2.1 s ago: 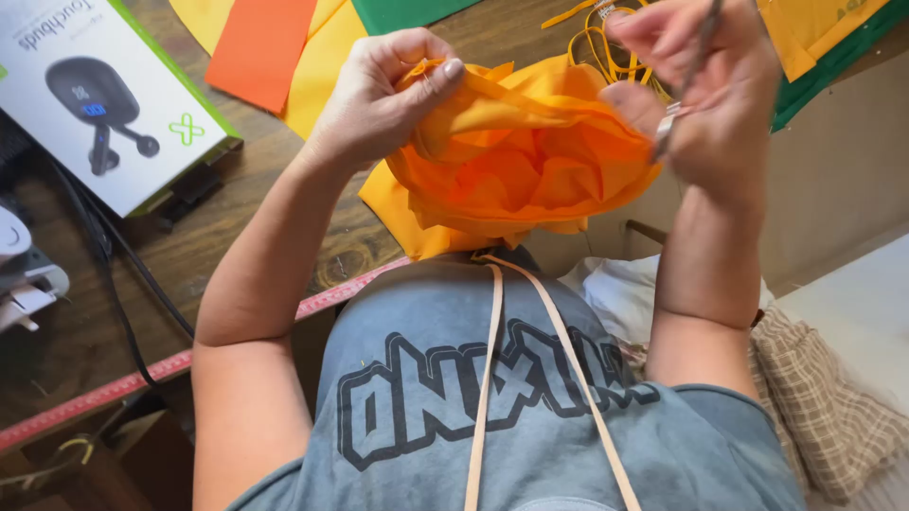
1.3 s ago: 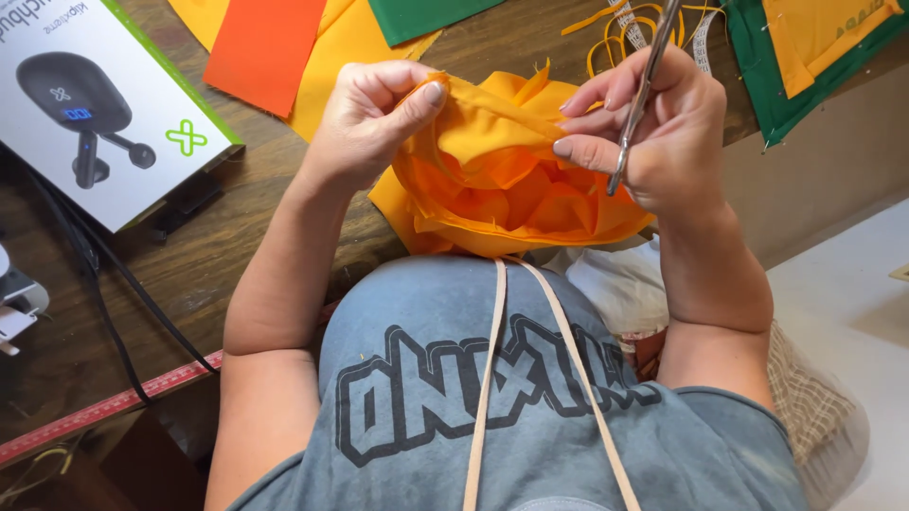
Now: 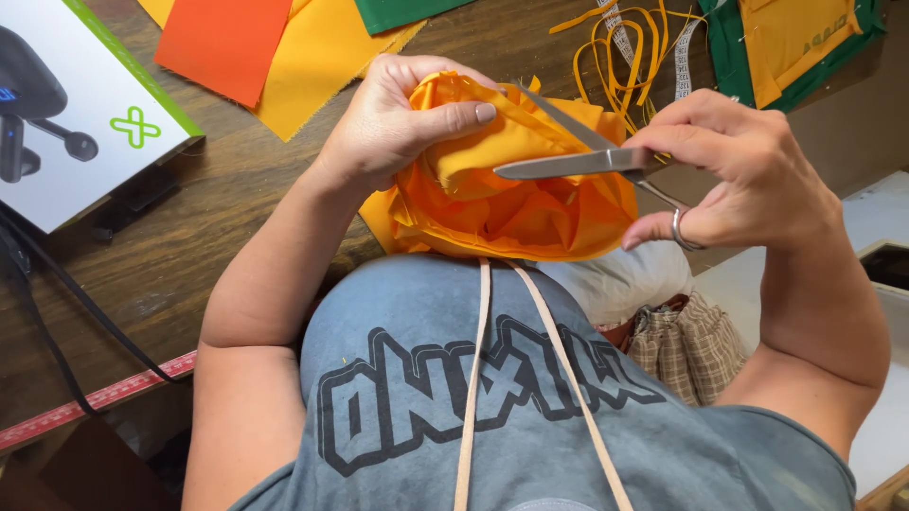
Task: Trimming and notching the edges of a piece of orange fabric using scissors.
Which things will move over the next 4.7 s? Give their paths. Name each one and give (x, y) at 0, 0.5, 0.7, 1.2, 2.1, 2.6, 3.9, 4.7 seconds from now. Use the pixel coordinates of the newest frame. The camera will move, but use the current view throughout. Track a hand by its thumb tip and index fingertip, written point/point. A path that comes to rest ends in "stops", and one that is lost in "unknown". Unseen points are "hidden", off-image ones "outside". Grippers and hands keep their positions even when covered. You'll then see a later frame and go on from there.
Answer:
orange sewn fabric piece: (508, 170) (509, 168) (510, 170) (513, 172) (511, 171) (510, 172) (499, 164) (491, 160)
silver metal scissors: (625, 160) (707, 82) (649, 82) (626, 90) (610, 130) (597, 133) (595, 80) (587, 139)
left hand: (491, 115)/(499, 98) (490, 139)/(484, 121) (487, 137)/(502, 120) (496, 118)/(502, 116) (484, 102)/(503, 87) (483, 105)/(499, 91) (489, 114)/(437, 103) (479, 110)/(428, 104)
right hand: (618, 246)/(634, 153) (632, 193)/(649, 121) (554, 181)/(606, 123) (548, 157)/(603, 113) (606, 200)/(621, 114) (593, 173)/(607, 119) (548, 149)/(571, 92) (589, 210)/(601, 121)

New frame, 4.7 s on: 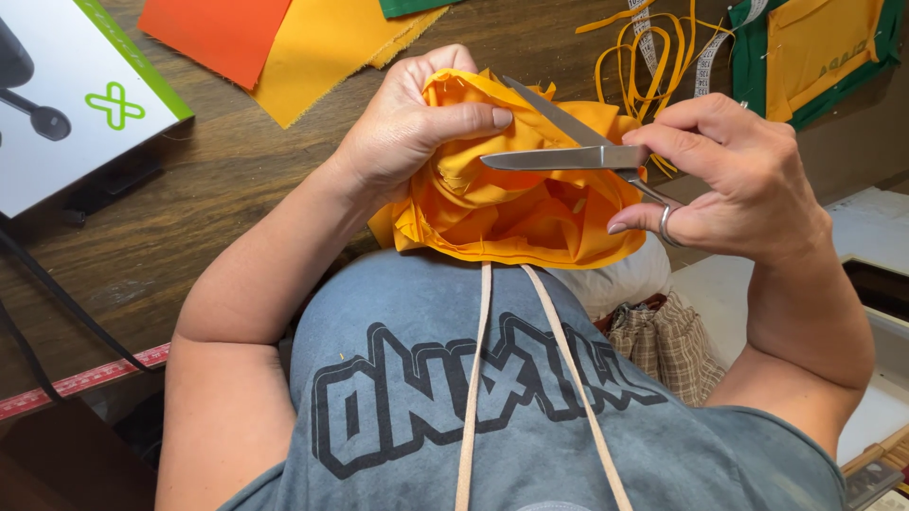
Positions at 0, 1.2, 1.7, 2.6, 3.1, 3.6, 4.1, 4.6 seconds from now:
left hand: (510, 118)/(456, 106) (510, 119)/(450, 107) (509, 118)/(447, 105) (511, 123)/(450, 111) (513, 124)/(449, 110) (512, 125)/(453, 114) (480, 111)/(490, 121) (494, 124)/(497, 139)
right hand: (607, 229)/(633, 140) (612, 207)/(637, 148) (605, 205)/(630, 138) (600, 224)/(629, 139) (601, 220)/(625, 138) (617, 180)/(636, 150) (623, 191)/(641, 156) (602, 241)/(623, 161)

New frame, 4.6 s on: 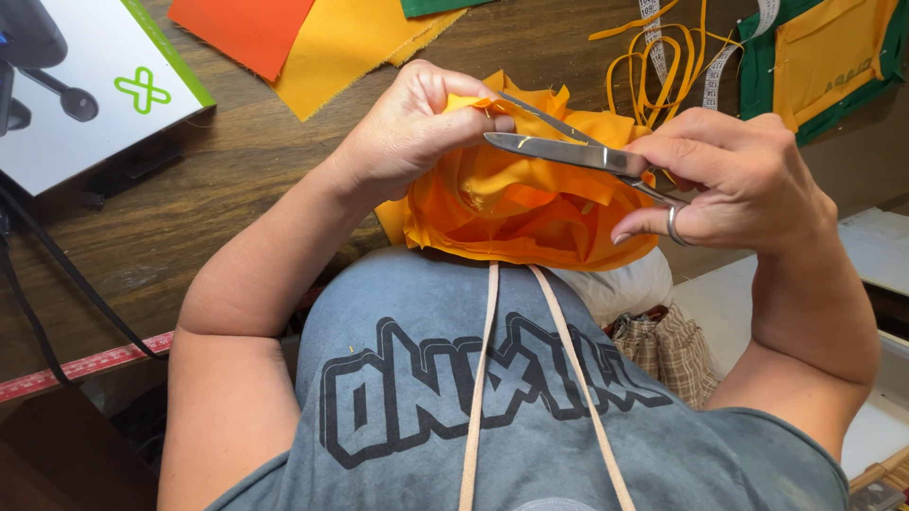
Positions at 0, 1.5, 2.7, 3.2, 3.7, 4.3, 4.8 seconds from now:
orange sewn fabric piece: (520, 176) (513, 209) (473, 190) (480, 185) (484, 180) (492, 174) (498, 170)
silver metal scissors: (615, 160) (604, 158) (565, 196) (563, 188) (570, 192) (571, 195) (579, 191)
left hand: (512, 123)/(514, 139) (477, 163)/(456, 121) (487, 144)/(467, 155) (484, 153)/(495, 149) (494, 156)/(494, 156) (509, 180)/(516, 181) (534, 182)/(538, 175)
right hand: (613, 244)/(636, 164) (618, 245)/(599, 167) (573, 278)/(563, 200) (557, 271)/(574, 202) (558, 256)/(580, 200) (556, 262)/(580, 199) (573, 246)/(590, 193)

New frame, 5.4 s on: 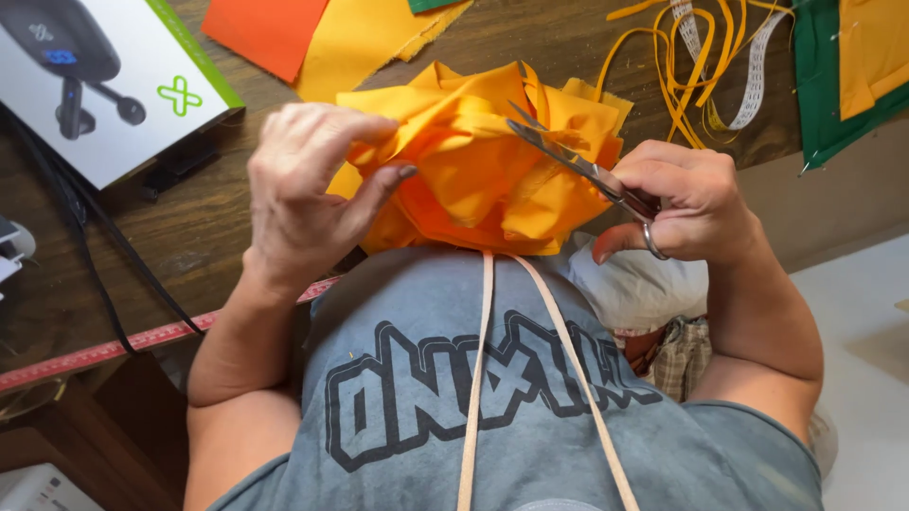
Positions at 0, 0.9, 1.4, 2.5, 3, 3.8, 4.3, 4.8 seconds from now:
orange sewn fabric piece: (483, 156) (461, 174) (449, 146) (461, 139) (477, 138) stops
silver metal scissors: (602, 179) (578, 179) (561, 168) (580, 151) (589, 159) (594, 159) (608, 167) (599, 164)
left hand: (412, 160)/(388, 135) (421, 117)/(377, 111) (412, 124)/(399, 65) (430, 135)/(430, 109) (454, 155)/(447, 139) (462, 155)/(461, 133) (460, 158)/(470, 145) (464, 159)/(475, 153)
right hand: (599, 262)/(612, 193) (573, 237)/(590, 183) (559, 211)/(581, 166) (592, 199)/(602, 145) (606, 210)/(609, 152) (612, 189)/(614, 151) (650, 235)/(629, 163) (630, 235)/(614, 164)

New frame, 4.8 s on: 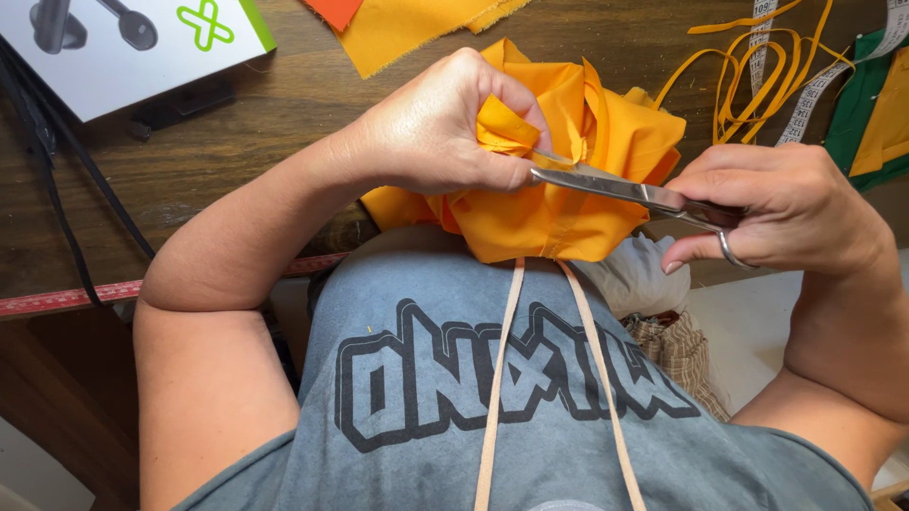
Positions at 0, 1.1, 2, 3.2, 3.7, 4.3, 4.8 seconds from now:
silver metal scissors: (653, 197) (663, 194) (660, 202) (645, 198) (629, 189) (636, 192) (655, 202)
left hand: (525, 170)/(537, 165) (475, 85)/(442, 114) (500, 160)/(499, 145) (497, 158)/(496, 129) (507, 167)/(528, 141) (505, 156)/(502, 112) (493, 148)/(484, 93)
right hand: (667, 275)/(670, 203) (653, 253)/(679, 203) (635, 262)/(674, 206) (616, 253)/(659, 196) (613, 242)/(650, 180) (606, 253)/(649, 185) (636, 236)/(678, 189)

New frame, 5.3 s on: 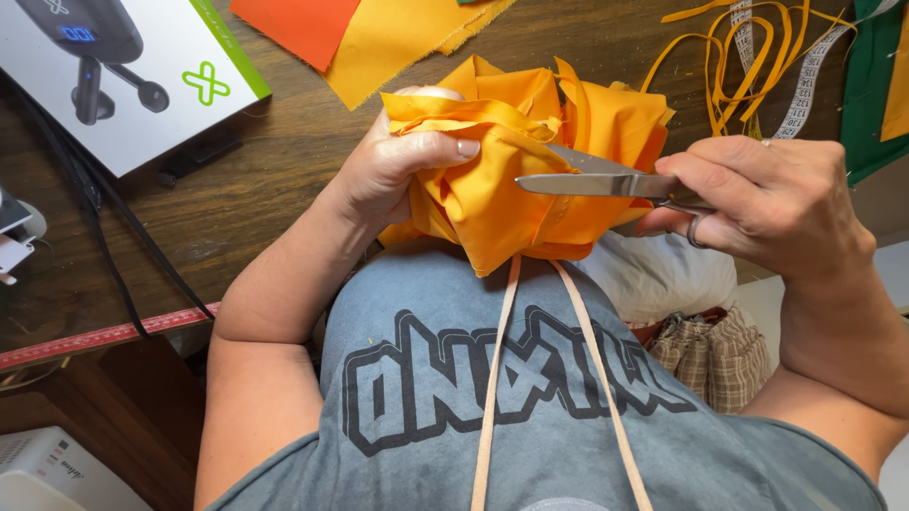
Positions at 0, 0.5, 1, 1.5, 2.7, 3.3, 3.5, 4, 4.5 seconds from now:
silver metal scissors: (643, 186) (634, 185) (637, 188) (619, 189) (616, 183) (613, 181) (621, 181) (620, 180) (615, 189)
left hand: (470, 151)/(476, 117) (469, 149)/(464, 107) (469, 157)/(461, 107) (477, 170)/(457, 114) (513, 169)/(435, 159) (522, 165)/(437, 155) (507, 152)/(453, 127) (483, 152)/(474, 128) (497, 170)/(481, 135)
right hand: (638, 211)/(671, 166) (627, 235)/(648, 178) (636, 227)/(648, 183) (604, 259)/(634, 188) (605, 247)/(639, 178) (614, 214)/(639, 177) (622, 211)/(640, 175) (615, 251)/(640, 172) (622, 239)/(635, 180)

